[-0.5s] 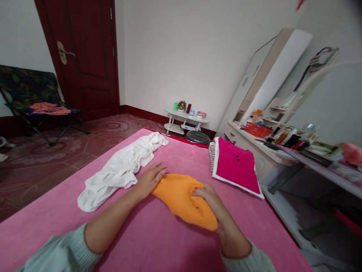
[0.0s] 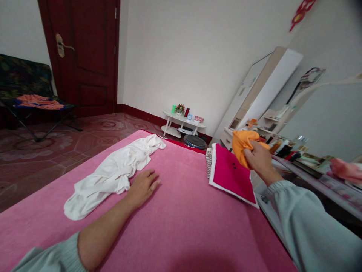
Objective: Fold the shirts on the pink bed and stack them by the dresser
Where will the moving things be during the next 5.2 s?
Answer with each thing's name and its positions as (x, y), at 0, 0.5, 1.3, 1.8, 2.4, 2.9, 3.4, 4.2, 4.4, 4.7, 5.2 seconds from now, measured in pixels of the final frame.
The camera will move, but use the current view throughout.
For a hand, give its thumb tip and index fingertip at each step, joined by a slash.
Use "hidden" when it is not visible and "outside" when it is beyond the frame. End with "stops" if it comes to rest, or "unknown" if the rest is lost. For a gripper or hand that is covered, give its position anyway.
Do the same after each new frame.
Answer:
orange printed shirt: (244, 145) (236, 166) (236, 165) (239, 174) stops
white t-shirt: (116, 171) (116, 171) (116, 171) (116, 171) (127, 164) (128, 171) (159, 225) (187, 271) (186, 252) (182, 249) (156, 179)
left hand: (160, 180)/(160, 176) (160, 181)/(160, 175) (159, 182)/(160, 175) (159, 186)/(159, 176) (124, 186)/(132, 177) (130, 160)/(133, 160) outside outside (188, 271)/(199, 254) (171, 217)/(184, 203) (151, 156)/(147, 155)
right hand: (246, 149)/(245, 149) (255, 170)/(256, 169) (228, 172)/(227, 175) (172, 209)/(173, 198) (177, 207)/(174, 200) (179, 206)/(176, 200) (201, 196)/(194, 193) unknown

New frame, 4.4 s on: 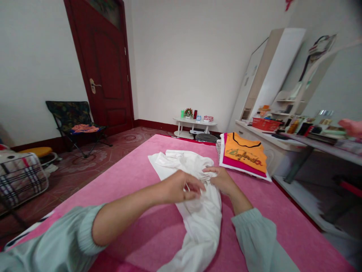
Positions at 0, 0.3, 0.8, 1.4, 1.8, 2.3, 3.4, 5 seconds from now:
white t-shirt: (198, 198) (196, 198) (172, 161) (199, 151) (180, 167) (180, 160) (177, 191) (178, 192)
left hand: (197, 198)/(204, 192) (187, 185)/(195, 175) (166, 145)/(163, 147) (161, 127)/(164, 126) unknown
right hand: (209, 181)/(202, 173) (211, 189)/(201, 190) (181, 189)/(185, 171) (258, 153)/(262, 148) (269, 132)/(269, 118) (210, 190)/(212, 173) (229, 243)/(220, 235) (191, 176)/(188, 173)

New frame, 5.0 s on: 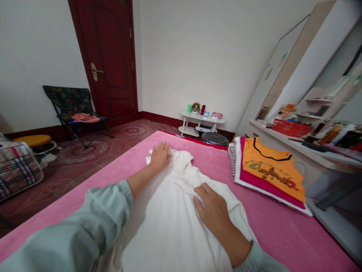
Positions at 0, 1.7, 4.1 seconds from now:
white t-shirt: (178, 215) (183, 204) hidden
left hand: (169, 156)/(170, 145) (147, 133)/(149, 128) (181, 177)/(178, 167)
right hand: (198, 197)/(194, 193) (232, 155)/(234, 145) unknown

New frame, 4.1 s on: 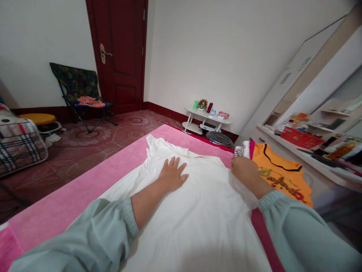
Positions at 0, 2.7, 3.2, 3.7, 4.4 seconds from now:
white t-shirt: hidden (184, 208) (187, 196) (192, 193) (203, 200)
left hand: (188, 175)/(186, 164) (84, 222)/(86, 222) (128, 163)/(122, 164) (167, 135)/(165, 139) (187, 158)/(188, 151)

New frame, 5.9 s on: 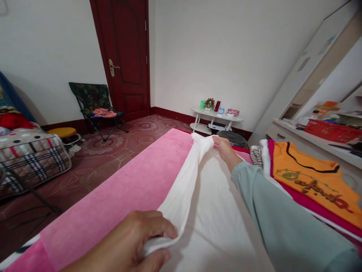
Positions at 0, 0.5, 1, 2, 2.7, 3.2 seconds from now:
white t-shirt: (206, 204) (210, 197) (207, 205) (213, 211) stops
left hand: (170, 252)/(175, 240) (223, 233)/(207, 233) (204, 181)/(202, 170) (204, 181)/(201, 169) (202, 191)/(199, 176) (163, 247)/(174, 222)
right hand: (212, 140)/(212, 138) (214, 158)/(215, 152) (221, 162)/(225, 154) (210, 154)/(211, 151) (217, 191)/(218, 178) (211, 252)/(195, 232)

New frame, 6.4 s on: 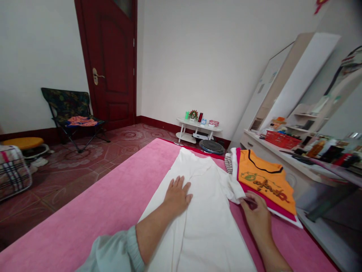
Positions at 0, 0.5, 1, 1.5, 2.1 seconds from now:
white t-shirt: (198, 210) (197, 212) (196, 211) (191, 209) (189, 209)
right hand: (242, 199)/(245, 195) (239, 200)/(239, 191) (215, 163)/(218, 157) (190, 186)/(186, 177) (190, 186)/(186, 178)

